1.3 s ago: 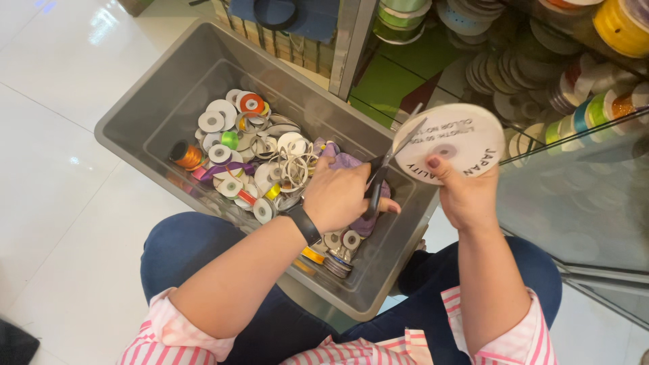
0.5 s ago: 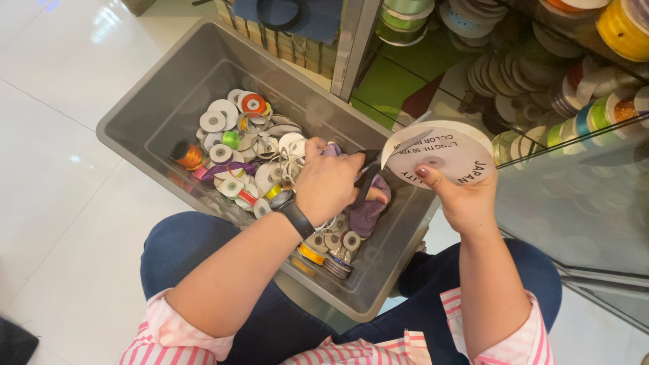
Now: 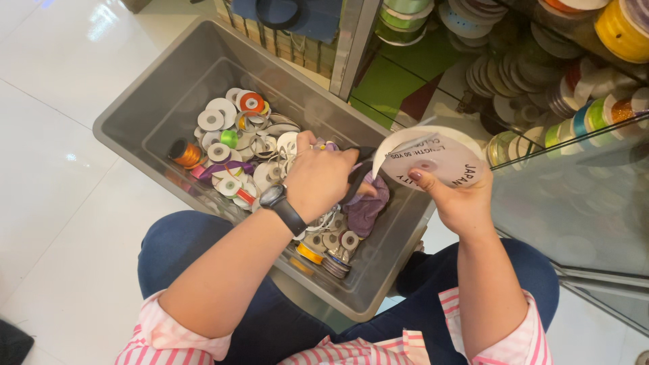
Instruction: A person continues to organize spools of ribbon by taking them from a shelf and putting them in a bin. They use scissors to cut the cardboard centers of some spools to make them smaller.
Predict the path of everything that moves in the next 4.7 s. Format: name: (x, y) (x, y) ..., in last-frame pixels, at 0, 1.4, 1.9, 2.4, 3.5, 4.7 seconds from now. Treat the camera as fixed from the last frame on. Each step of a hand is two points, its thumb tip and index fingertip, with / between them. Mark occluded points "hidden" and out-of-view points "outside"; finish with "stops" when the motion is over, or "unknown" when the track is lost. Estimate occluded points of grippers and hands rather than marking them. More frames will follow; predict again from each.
white ribbon spool printed JAPAN QUALITY: (430, 160) (406, 184) (427, 159) (433, 168) (429, 166) (427, 164)
left hand: (355, 182)/(353, 165) (330, 172)/(339, 170) (348, 189)/(351, 175) (344, 176)/(347, 175) (345, 182)/(350, 176) (341, 182)/(350, 168)
right hand: (407, 167)/(424, 150) (392, 197)/(400, 179) (418, 155)/(432, 146) (418, 165)/(429, 163) (419, 167)/(434, 155) (407, 168)/(417, 163)

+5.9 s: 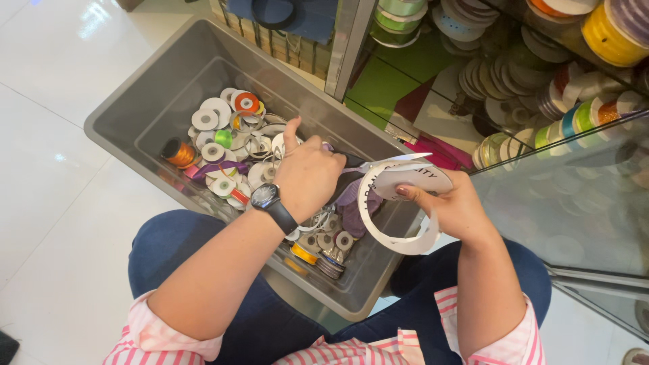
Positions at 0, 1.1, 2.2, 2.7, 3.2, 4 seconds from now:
black-handled scissors: (365, 167) (364, 162) (365, 169) (363, 169) (334, 134) (355, 137)
white ribbon spool printed JAPAN QUALITY: (413, 180) (412, 169) (410, 181) (407, 179) (426, 155) (408, 159)
left hand: (338, 164)/(334, 164) (334, 175)/(345, 169) (326, 173)/(331, 174) (325, 168)/(331, 174) (298, 157)/(299, 151) (394, 175)/(383, 158)
right hand: (393, 191)/(400, 183) (396, 169)/(407, 157) (398, 186)/(408, 183) (389, 187)/(398, 192) (415, 155)/(428, 144) (402, 165)/(398, 161)

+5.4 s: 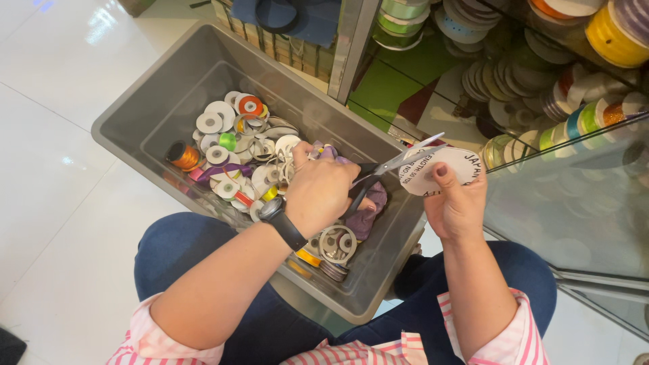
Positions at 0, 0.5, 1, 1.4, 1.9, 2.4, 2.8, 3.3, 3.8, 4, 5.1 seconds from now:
white ribbon spool printed JAPAN QUALITY: (439, 171) (430, 173) (420, 176) (415, 179) (409, 180) (422, 164) (425, 170) (421, 174) (415, 181) (412, 184) (417, 170)
left hand: (349, 198)/(351, 183) (345, 193)/(350, 178) (364, 204)/(349, 168) (335, 188)/(343, 172) (331, 187)/(340, 170) (350, 191)/(345, 180) (336, 186)/(352, 160) (335, 185)/(348, 162) (327, 180)/(341, 162) (337, 192)/(345, 164) (350, 196)/(351, 167)
right hand: (436, 160)/(450, 156) (423, 166)/(438, 161) (405, 171)/(430, 156) (394, 178)/(422, 143) (385, 185)/(411, 136) (411, 168)/(436, 137) (404, 172)/(418, 162) (398, 180)/(411, 172) (391, 188)/(402, 172) (389, 191)/(399, 175) (408, 170)/(418, 161)

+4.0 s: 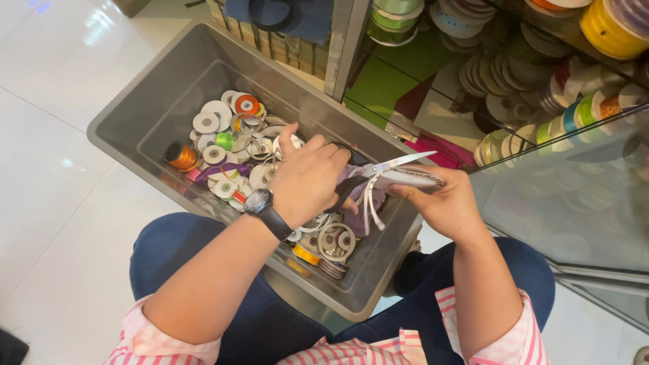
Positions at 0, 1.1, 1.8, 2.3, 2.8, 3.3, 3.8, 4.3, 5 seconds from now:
black-handled scissors: (369, 170) (371, 157) (346, 125) (357, 148) (364, 151) (369, 150) (377, 168) (372, 169) (370, 166)
white ribbon spool printed JAPAN QUALITY: (411, 179) (415, 165) (392, 170) (412, 170) (409, 174) (430, 159) (425, 163) (414, 171) (412, 173)
left hand: (335, 189)/(343, 160) (349, 193)/(349, 163) (353, 172)/(328, 151) (376, 169)/(370, 161) (380, 173)/(370, 167) (389, 200)/(359, 165) (382, 213)/(351, 189) (364, 211)/(347, 180) (340, 183)/(341, 173)
right hand: (388, 187)/(397, 171) (406, 165)/(417, 156) (379, 174)/(393, 156) (391, 176)/(415, 156) (404, 180)/(414, 172) (424, 154)/(440, 143) (414, 160)/(436, 148) (401, 172)/(420, 160) (393, 176)/(409, 164)

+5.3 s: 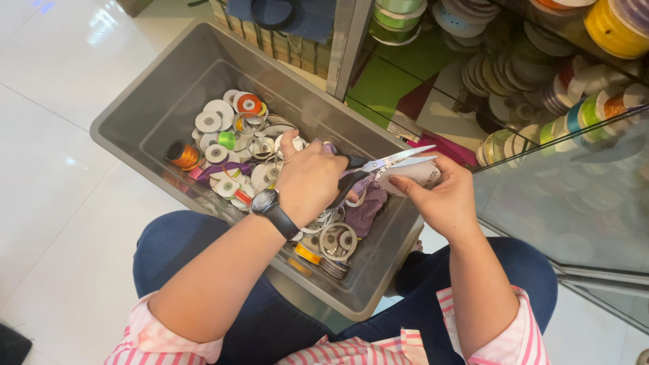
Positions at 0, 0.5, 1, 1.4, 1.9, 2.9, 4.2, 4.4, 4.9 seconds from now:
black-handled scissors: (370, 166) (373, 159) (371, 165) (366, 168) (364, 170) (341, 138) (305, 116) (303, 110) (337, 133)
white ribbon spool printed JAPAN QUALITY: (410, 176) (414, 167) (417, 171) (415, 176) (409, 178) (432, 140) hidden hidden hidden
left hand: (339, 180)/(339, 174) (369, 203)/(354, 151) (349, 197)/(347, 162) (336, 164)/(338, 165) (336, 161)/(337, 169) (371, 170)/(359, 157) (326, 142)/(303, 139) (324, 137)/(300, 140) (327, 164)/(325, 145)
right hand: (389, 178)/(406, 164) (398, 168)/(411, 156) (396, 180)/(409, 167) (389, 183)/(399, 166) (386, 184)/(393, 169) (432, 154)/(438, 133) outside (407, 165)/(394, 166) (361, 199)/(358, 152)

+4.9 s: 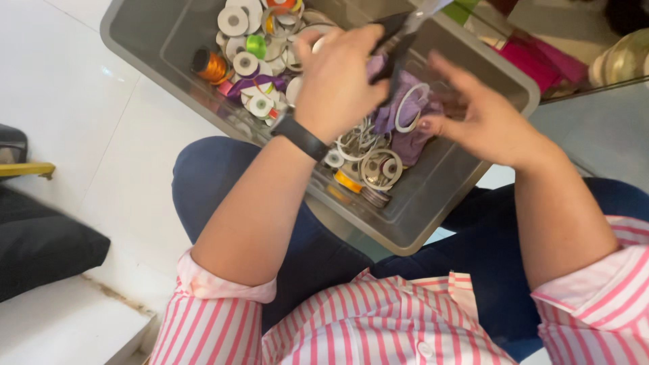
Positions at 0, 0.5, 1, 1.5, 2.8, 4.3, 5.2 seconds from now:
black-handled scissors: (406, 30) (517, 80) (529, 81) (542, 53) (559, 45) (549, 56) (525, 60)
plain white ribbon spool: (375, 197) (375, 197) (379, 200) (382, 185) (516, 16) outside (479, 16)
purple cloth: (406, 109) (406, 109) (406, 109) (406, 109) (406, 109) (403, 102) (440, 54)
left hand: (387, 78)/(387, 49) (387, 115)/(382, 114) (371, 202)/(371, 189) (388, 173)/(391, 171) (408, 71)/(399, 67) (384, 108)/(380, 103) (475, 79)/(501, 5)
right hand: (427, 127)/(430, 61) (524, 55)/(495, 66) (532, 46)/(490, 50) (517, 29)/(477, 36) (536, 14)/(516, 29) (537, 15)/(521, 30) (488, 42)/(487, 34)

